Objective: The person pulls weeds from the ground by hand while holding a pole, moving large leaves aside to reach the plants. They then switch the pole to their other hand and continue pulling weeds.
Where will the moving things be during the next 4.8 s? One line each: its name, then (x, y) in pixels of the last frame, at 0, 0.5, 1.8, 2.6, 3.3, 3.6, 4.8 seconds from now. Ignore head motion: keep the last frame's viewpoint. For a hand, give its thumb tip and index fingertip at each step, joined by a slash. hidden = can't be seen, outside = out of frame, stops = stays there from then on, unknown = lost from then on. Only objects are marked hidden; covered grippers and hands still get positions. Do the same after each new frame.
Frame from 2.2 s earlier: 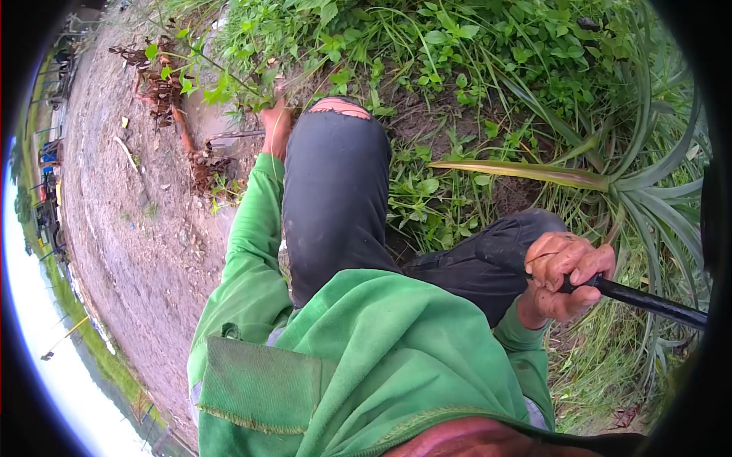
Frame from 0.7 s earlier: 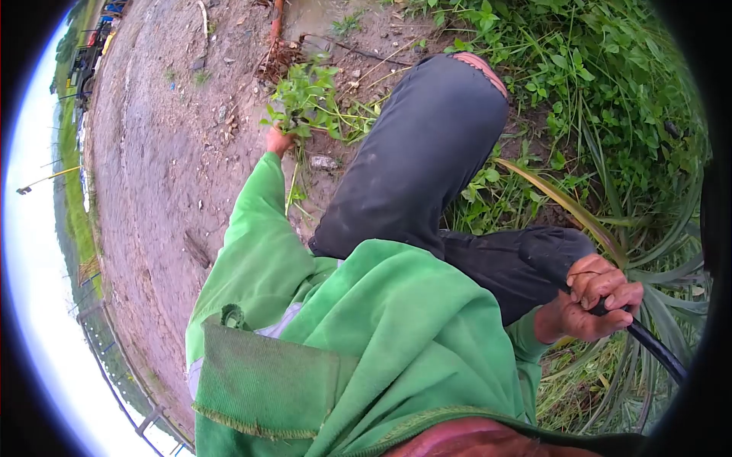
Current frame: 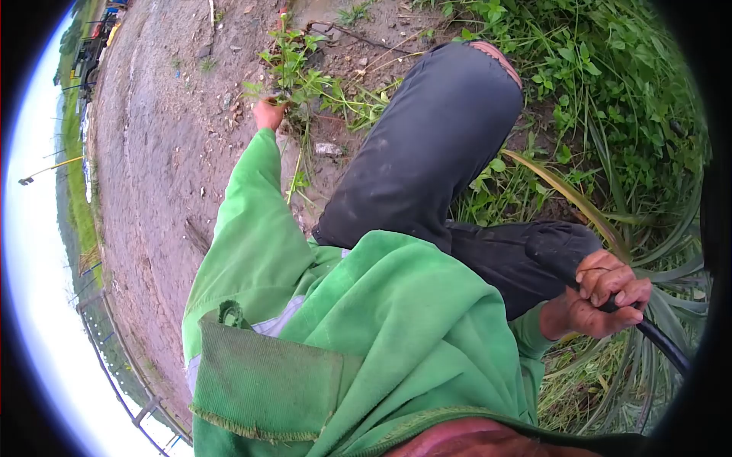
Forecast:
black pole: (652, 332) (654, 327) (704, 206) hidden (702, 194) stops
bunch of small-leaved weeds: (288, 64) (287, 57) outside stops
left hand: (290, 103)/(276, 101) (279, 87)/(263, 92) outside outside outside outside outside
right hand: (636, 328)/(622, 296) (640, 325)/(626, 291) (686, 196)/(665, 185) (690, 154)/(667, 153) (684, 186)/(662, 176) (687, 190)/(663, 180) (683, 188)/(661, 174)

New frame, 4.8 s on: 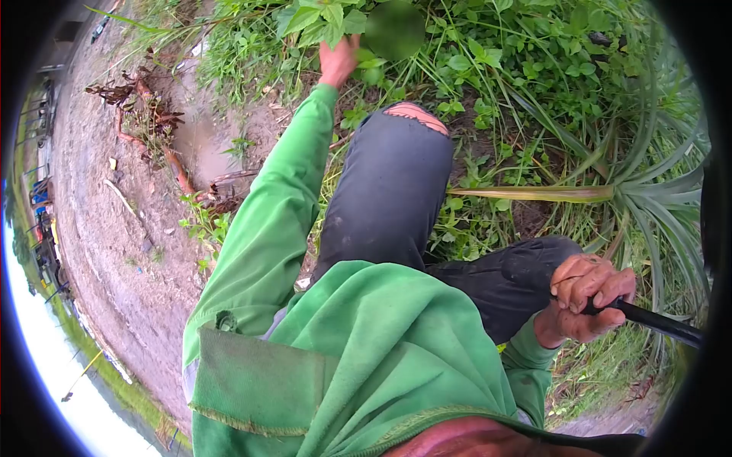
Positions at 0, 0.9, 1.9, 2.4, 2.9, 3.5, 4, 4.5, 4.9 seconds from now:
black pole: (650, 319) (651, 310) (649, 310) (648, 312) (647, 312) (646, 312) (648, 304) (649, 295) (649, 292)
tall broad-leaved weed: (326, 18) (392, 50) (347, 24) stops
left hand: (357, 36)/(345, 31) (376, 54)/(365, 34) (310, 64)/(311, 57) (310, 61)/(311, 59) (313, 64)/(312, 62) (319, 59)/(312, 55) (328, 55)/(326, 51) (336, 58)/(327, 54) (337, 53)/(333, 50)
right hand: (621, 330)/(606, 294) (626, 319)/(610, 285) (621, 322)/(606, 287) (622, 323)/(606, 287) (623, 323)/(607, 289) (622, 324)/(606, 289) (625, 319)/(610, 280) (627, 311)/(612, 274) (629, 309)/(613, 276)

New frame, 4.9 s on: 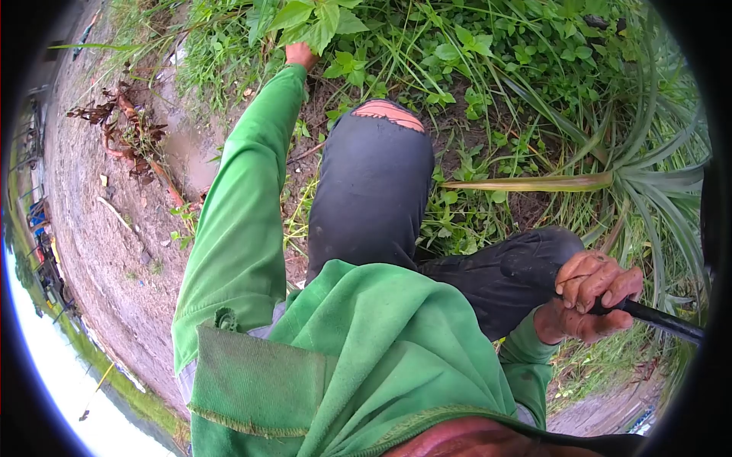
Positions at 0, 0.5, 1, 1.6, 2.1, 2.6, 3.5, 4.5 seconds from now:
tall broad-leaved weed: (318, 16) (311, 18) (310, 17) (308, 19) (307, 23) (305, 27) (310, 19) (310, 12)

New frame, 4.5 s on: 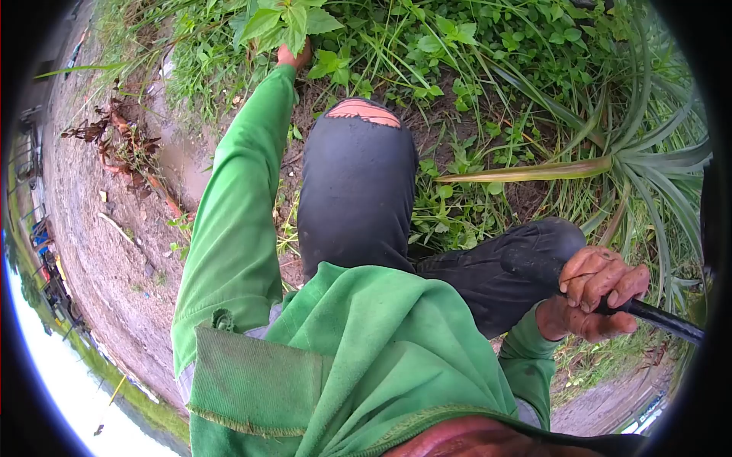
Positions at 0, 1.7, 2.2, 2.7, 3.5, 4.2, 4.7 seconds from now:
black pole: (652, 314) (654, 304) (655, 303) (654, 302) (653, 303) (656, 305) (658, 299)
tall broad-leaved weed: (288, 16) (287, 9) (280, 10) (278, 16) (282, 15) (284, 15) (243, 15)
left hand: (308, 41)/(305, 39) (321, 32)/(314, 29) (323, 33)/(313, 33) (323, 35)/(316, 34) (325, 36)/(315, 27) (333, 42)/(335, 32) (314, 21)/(313, 13)
right hand: (629, 339)/(618, 295) (631, 334)/(621, 286) (632, 333)/(621, 286) (631, 334)/(620, 285) (630, 336)/(620, 288) (631, 336)/(622, 287) (633, 331)/(624, 280)

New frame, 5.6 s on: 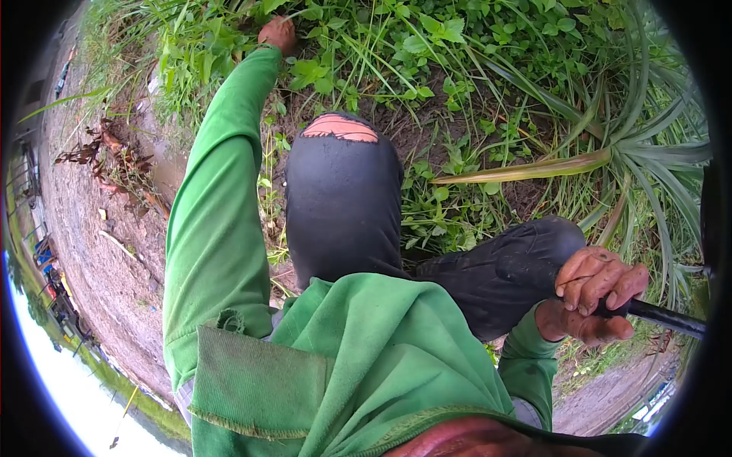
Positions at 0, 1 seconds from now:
tall broad-leaved weed: (206, 46) (204, 60)

